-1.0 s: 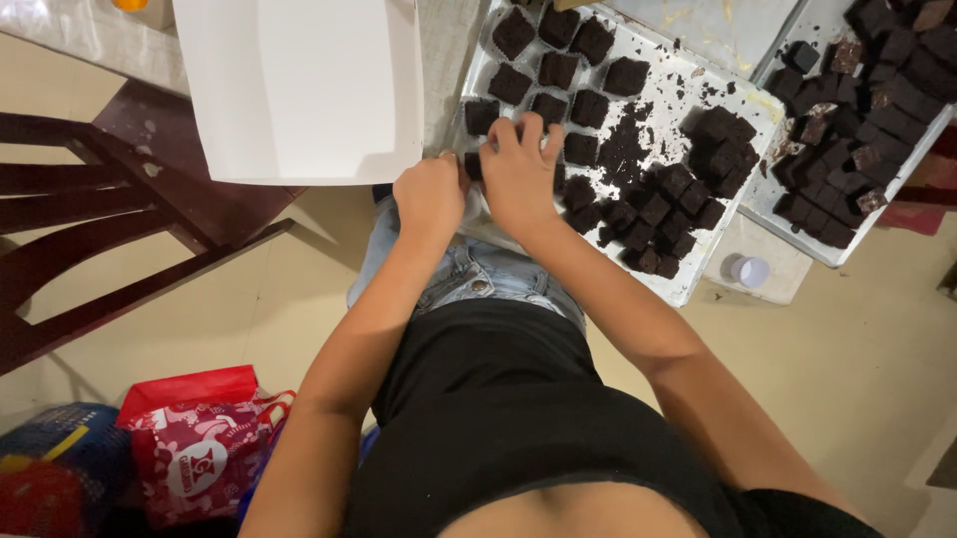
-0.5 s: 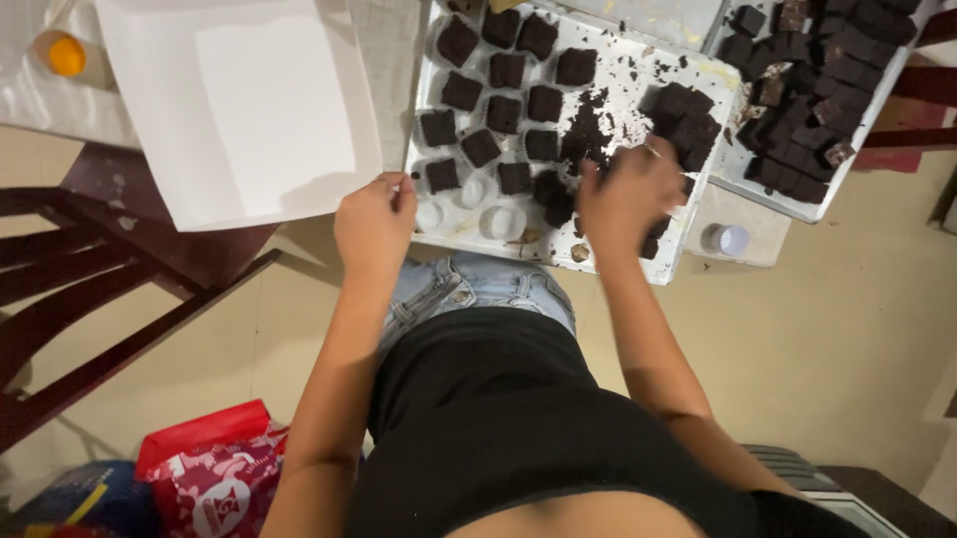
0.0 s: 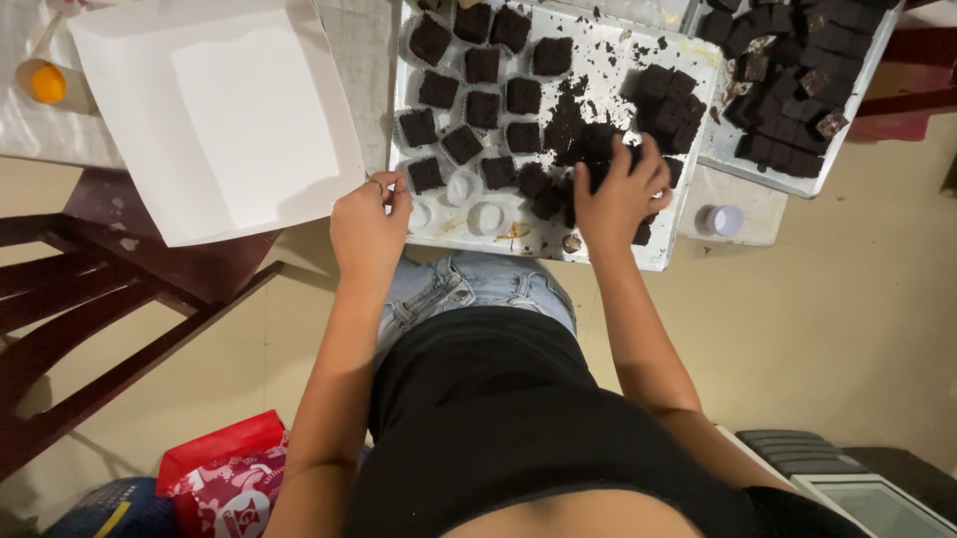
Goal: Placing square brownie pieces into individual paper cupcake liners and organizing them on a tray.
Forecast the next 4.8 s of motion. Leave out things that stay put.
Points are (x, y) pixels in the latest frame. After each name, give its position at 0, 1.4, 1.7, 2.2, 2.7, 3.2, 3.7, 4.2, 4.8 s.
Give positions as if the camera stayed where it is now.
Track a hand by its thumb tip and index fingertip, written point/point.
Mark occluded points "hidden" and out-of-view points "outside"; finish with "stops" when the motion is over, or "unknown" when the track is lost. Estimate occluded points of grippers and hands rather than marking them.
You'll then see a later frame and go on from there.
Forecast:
dark square brownie piece: (598, 169) (493, 211) stops
dark square brownie piece: hidden hidden hidden (646, 78) (624, 73) (622, 93) (496, 159) (453, 175) (458, 179)
left hand: (402, 186)/(399, 179) (465, 214)/(459, 212) (468, 212)/(461, 212) (448, 215)/(446, 209) (431, 210)/(430, 203) (439, 207)/(442, 182) (437, 202)/(441, 180) (442, 190)/(426, 192) (433, 191)/(429, 190)
right hand: (580, 169)/(619, 140) (507, 233)/(502, 200) (498, 232)/(495, 198) (642, 99)/(660, 74) (628, 96)/(641, 62) (610, 111)/(636, 88) (492, 186)/(509, 147) (468, 198)/(458, 163) (476, 201)/(470, 171)

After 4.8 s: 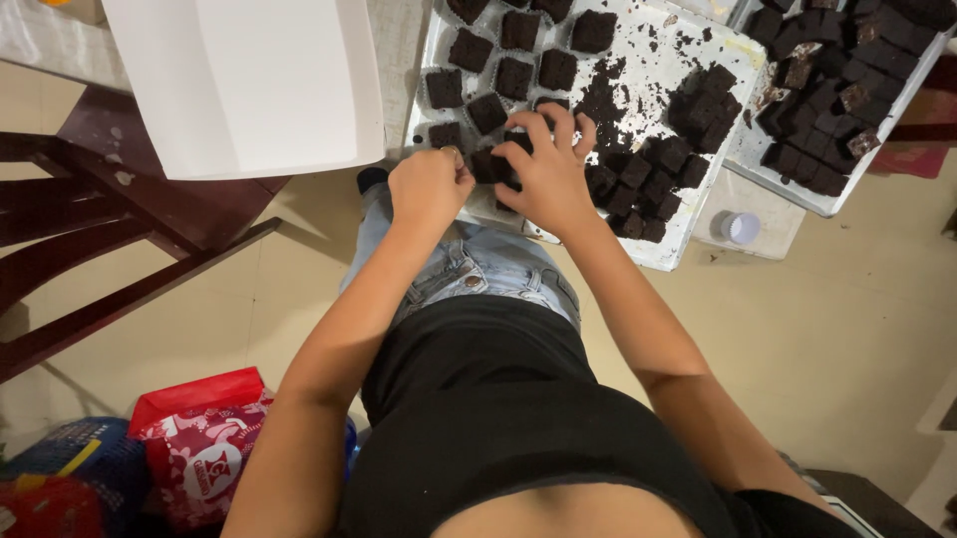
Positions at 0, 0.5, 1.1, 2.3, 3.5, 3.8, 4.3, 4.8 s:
dark square brownie piece: hidden hidden hidden (683, 164) (454, 195) (451, 194) (456, 197) (470, 199)
white paper cupcake liner: (433, 186) (433, 186) (433, 186) (433, 186) (447, 198) (443, 198) (447, 202) (458, 206)
left hand: (461, 174)/(456, 172) (461, 172)/(453, 170) (454, 169)/(452, 163) (415, 190)/(412, 179) (426, 192)/(418, 191) (428, 191)/(422, 191) (413, 212)/(411, 208) (379, 215)/(381, 211)
right hand: (504, 189)/(503, 158) (507, 180)/(500, 154) (514, 183)/(506, 142) (662, 171)/(698, 147) (474, 211)/(461, 182) (461, 215)/(456, 180) (467, 213)/(451, 181) (482, 224)/(464, 179)

